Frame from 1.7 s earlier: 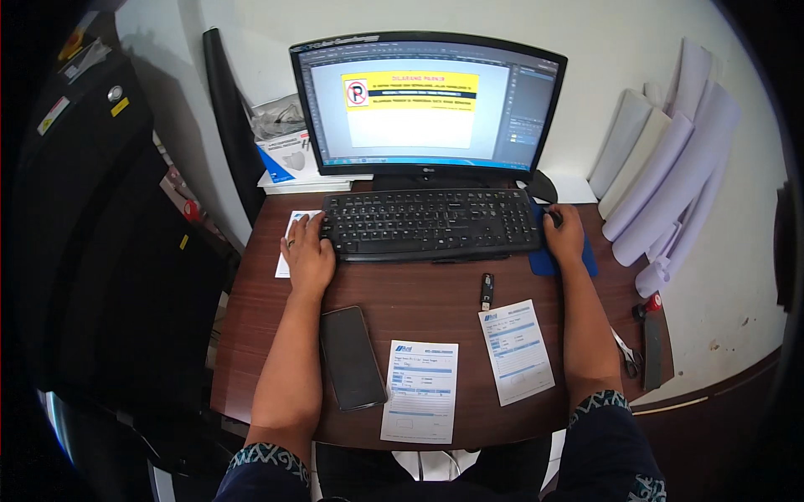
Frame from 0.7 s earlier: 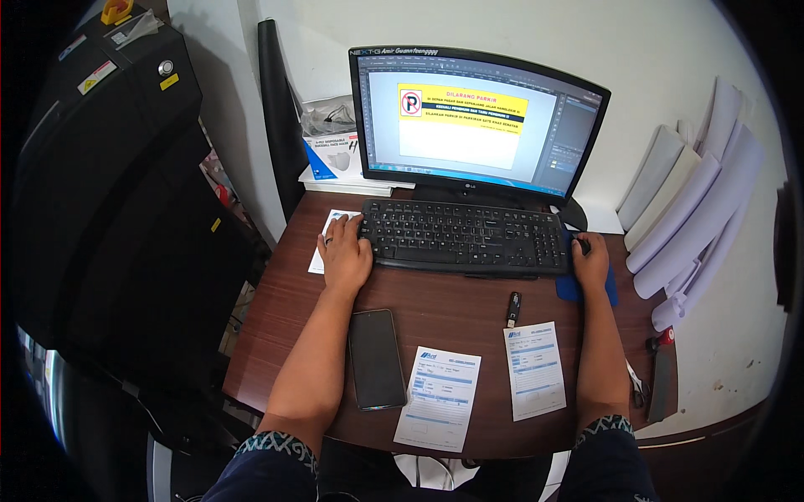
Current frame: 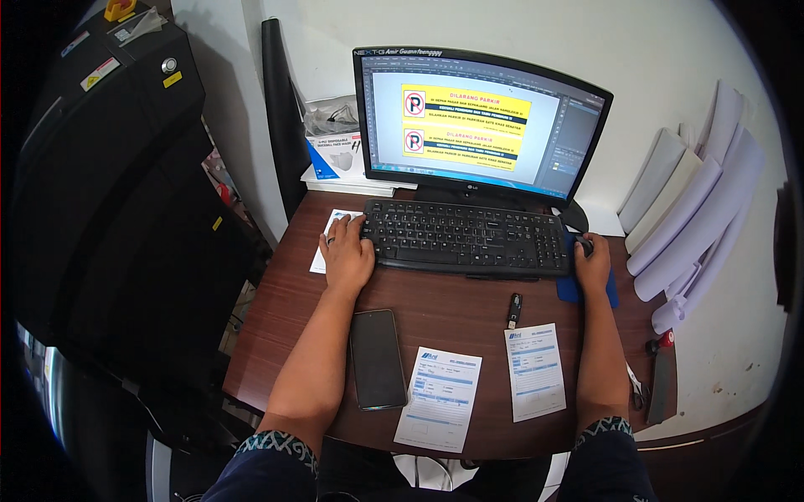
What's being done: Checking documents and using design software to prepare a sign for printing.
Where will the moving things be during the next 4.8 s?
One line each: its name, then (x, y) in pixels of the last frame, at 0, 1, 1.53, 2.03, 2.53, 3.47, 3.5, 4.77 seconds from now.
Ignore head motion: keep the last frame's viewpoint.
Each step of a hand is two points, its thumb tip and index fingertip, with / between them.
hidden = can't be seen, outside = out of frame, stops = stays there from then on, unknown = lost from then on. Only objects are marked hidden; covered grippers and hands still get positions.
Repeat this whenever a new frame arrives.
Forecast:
right hand: (579, 245)/(587, 235) (577, 244)/(580, 239) (571, 251)/(571, 246) (583, 244)/(588, 237) stops

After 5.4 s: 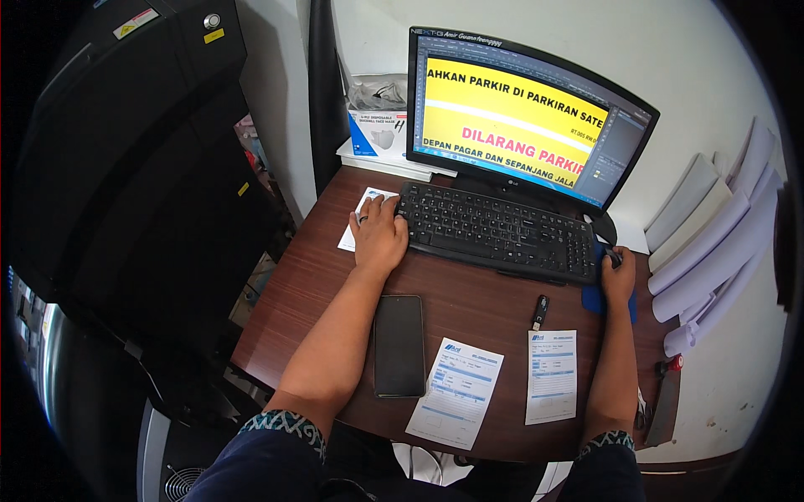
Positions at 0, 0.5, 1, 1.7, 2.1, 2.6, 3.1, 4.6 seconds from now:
black computer mouse: (616, 259) (615, 259) (598, 256) hidden hidden (612, 260) stops
right hand: (609, 259)/(616, 249) (608, 259)/(615, 249) (594, 253)/(598, 241) (593, 257)/(592, 243) (594, 257)/(593, 243) (607, 258)/(612, 250) stops

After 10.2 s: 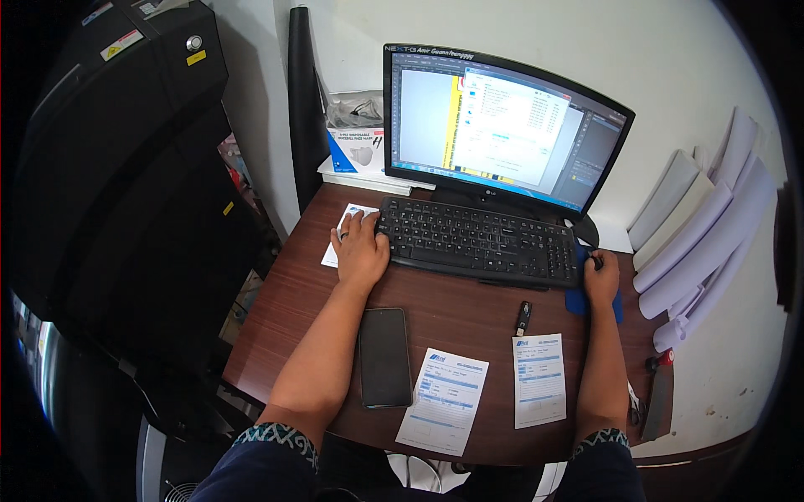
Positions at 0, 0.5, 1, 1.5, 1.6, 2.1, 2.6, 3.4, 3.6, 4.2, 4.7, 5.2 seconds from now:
right hand: (592, 260)/(596, 253) (591, 260)/(595, 254) (591, 260)/(595, 254) (591, 260)/(595, 254) (591, 260)/(595, 254) (591, 260)/(595, 253) (589, 256)/(594, 247) (561, 254)/(559, 235) (584, 274)/(584, 264) (592, 254)/(598, 246) (588, 261)/(593, 251) (586, 254)/(596, 237)

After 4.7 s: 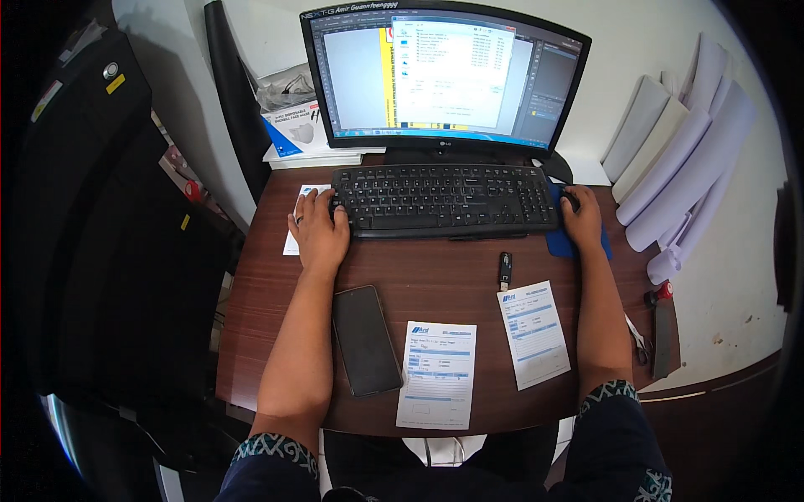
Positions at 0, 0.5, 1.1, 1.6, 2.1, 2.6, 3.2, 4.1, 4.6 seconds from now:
right hand: (565, 200)/(569, 189) (562, 192)/(570, 173) (554, 214)/(546, 197) (571, 226)/(566, 216) (570, 222)/(567, 217) (580, 193)/(580, 196) (567, 198)/(571, 187) stops

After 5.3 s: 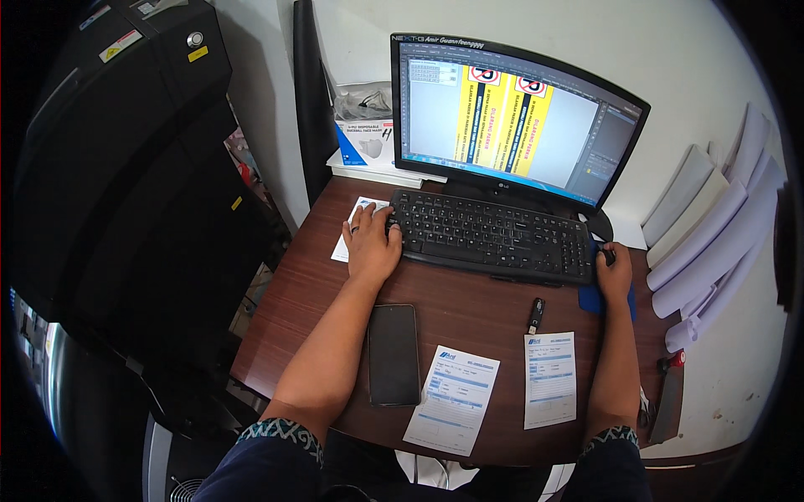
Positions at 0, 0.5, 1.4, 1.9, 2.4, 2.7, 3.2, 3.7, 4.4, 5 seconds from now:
left hand: (394, 228)/(387, 209) (395, 228)/(388, 209) (395, 228)/(390, 209) (394, 228)/(387, 210) (451, 245)/(462, 225) (530, 258)/(539, 237) (386, 228)/(383, 209) (386, 220)/(387, 210) (404, 233)/(401, 217) (424, 253)/(396, 212)

